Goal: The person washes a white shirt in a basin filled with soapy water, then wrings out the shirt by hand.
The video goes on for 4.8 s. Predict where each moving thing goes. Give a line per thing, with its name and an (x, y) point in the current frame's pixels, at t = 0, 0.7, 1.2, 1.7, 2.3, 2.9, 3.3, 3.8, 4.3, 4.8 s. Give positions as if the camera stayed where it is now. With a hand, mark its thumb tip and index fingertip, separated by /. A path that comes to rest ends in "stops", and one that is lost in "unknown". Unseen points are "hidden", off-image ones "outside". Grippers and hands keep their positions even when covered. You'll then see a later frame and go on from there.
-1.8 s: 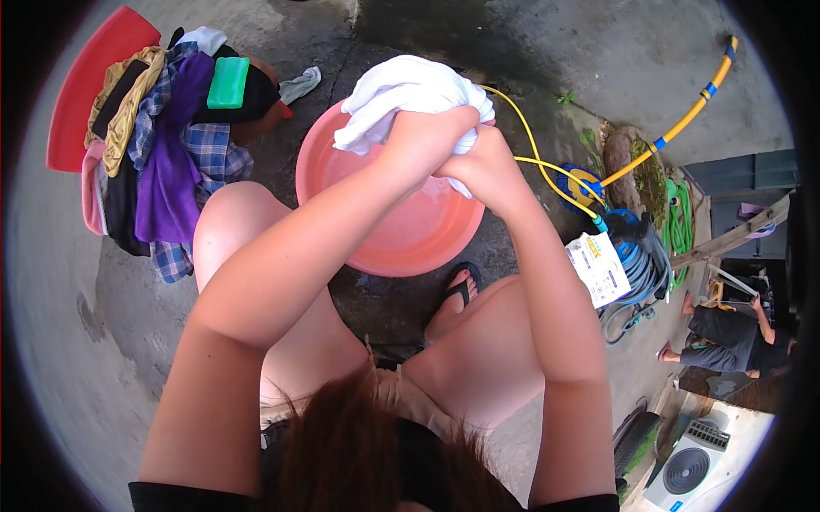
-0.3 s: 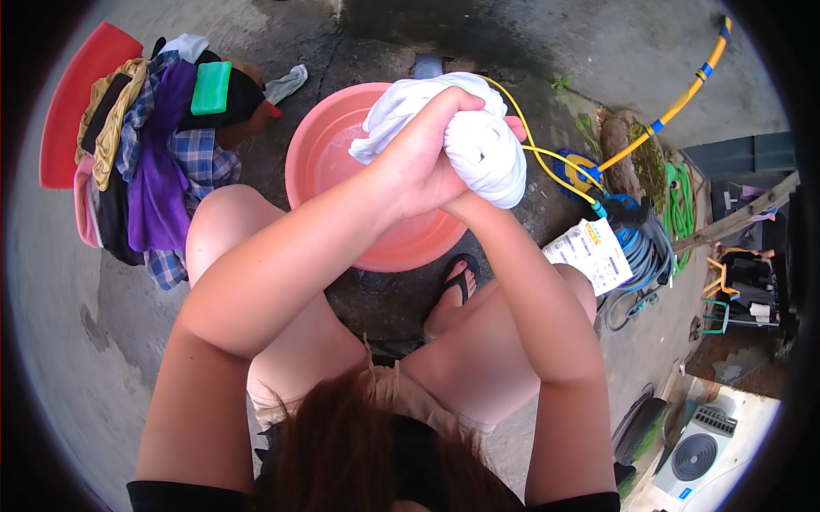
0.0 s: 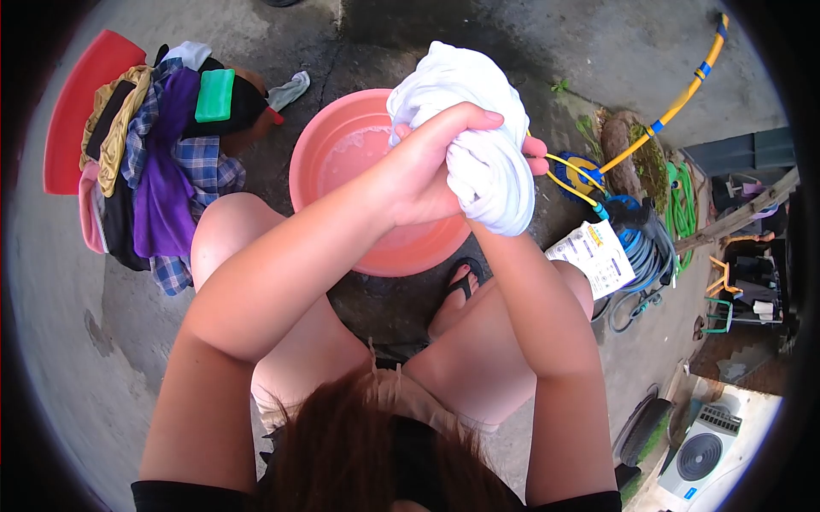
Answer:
white shirt: (470, 128) (463, 157) (457, 161) (466, 168) (433, 145) (434, 173) (509, 129) (506, 130) (498, 134) (461, 137)
left hand: (499, 116)/(527, 129) (467, 123)/(519, 168) (467, 186)/(469, 189) (440, 177)/(448, 152) (443, 147)/(448, 130) (428, 80)/(464, 143) (488, 152)/(455, 96) (510, 206)/(498, 158) (483, 197)/(494, 170) (471, 147)/(471, 134)
right hand: (407, 190)/(428, 126) (473, 111)/(489, 72) (462, 152)/(459, 114) (451, 162)/(444, 131) (481, 162)/(482, 147) (456, 178)/(459, 112) (528, 113)/(505, 89) (534, 94)/(494, 81) (525, 85)/(497, 96) (511, 97)/(458, 96)

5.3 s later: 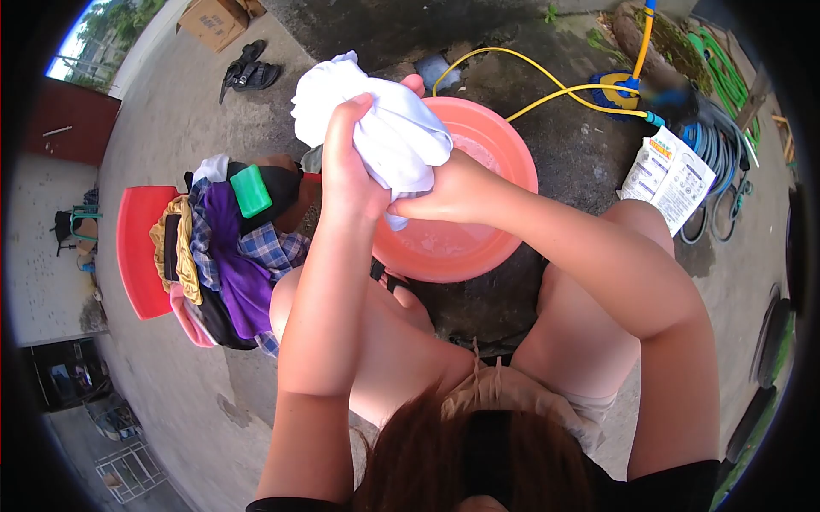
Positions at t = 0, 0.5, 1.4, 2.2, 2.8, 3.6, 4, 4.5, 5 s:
white shirt: (372, 125) (379, 133) (388, 118) (398, 136) (343, 144) (394, 131) (395, 145) (342, 150) (344, 133)
left hand: (366, 99)/(389, 78) (366, 105)/(384, 102) (409, 116)/(424, 98) (405, 117)/(417, 91) (319, 110)/(343, 100) (384, 109)/(422, 93) (383, 112)/(414, 110) (306, 100)/(328, 99) (347, 100)/(365, 95)
right hand: (393, 205)/(380, 146) (397, 175)/(393, 169) (412, 190)/(390, 172) (454, 202)/(425, 217) (404, 177)/(402, 111) (431, 182)/(414, 194) (446, 198)/(434, 222) (406, 153)/(409, 114) (407, 153)/(398, 96)

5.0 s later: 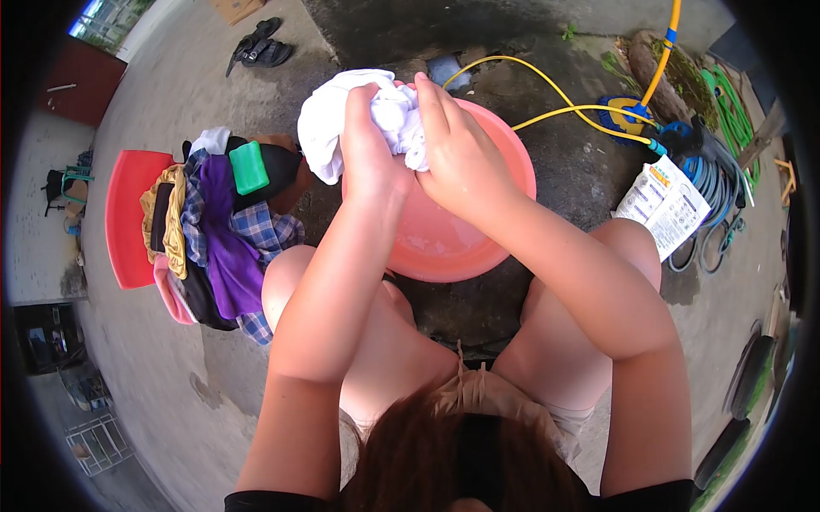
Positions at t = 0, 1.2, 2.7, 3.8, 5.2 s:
white shirt: (361, 118) (409, 141) (383, 129) (386, 112) (429, 126)
left hand: (370, 85)/(388, 83) (405, 84)/(417, 97) (407, 93)/(418, 108) (428, 105)/(430, 95) (392, 69)/(425, 75)
right hand: (422, 147)/(423, 89) (423, 157)/(414, 176) (423, 218)/(421, 213) (421, 177)/(426, 117) (490, 104)/(473, 94)

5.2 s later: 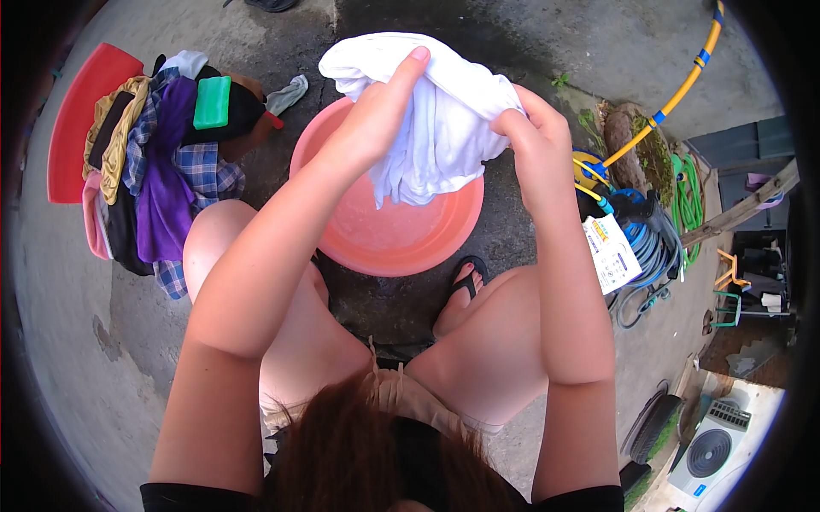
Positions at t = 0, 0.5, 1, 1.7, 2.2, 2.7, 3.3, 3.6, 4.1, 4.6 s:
white shirt: (429, 115) (432, 138) (384, 76) (388, 118) (379, 98) (379, 93) (427, 89) (451, 103) (455, 123) (457, 113)
left hand: (423, 50)/(440, 68) (432, 47)/(465, 74) (401, 60)/(391, 36) (405, 83)/(405, 65) (384, 51)/(382, 36) (396, 49)/(394, 42) (414, 46)/(429, 53) (416, 64)/(419, 77) (471, 118)/(459, 92) (425, 121)/(408, 102)
right hand: (499, 117)/(484, 102) (502, 161)/(451, 117) (419, 158)/(448, 82) (420, 143)/(402, 115) (404, 120)/(411, 99) (397, 144)/(406, 110) (463, 114)/(452, 102) (538, 89)/(510, 78) (516, 109)/(498, 92) (537, 138)/(517, 126)

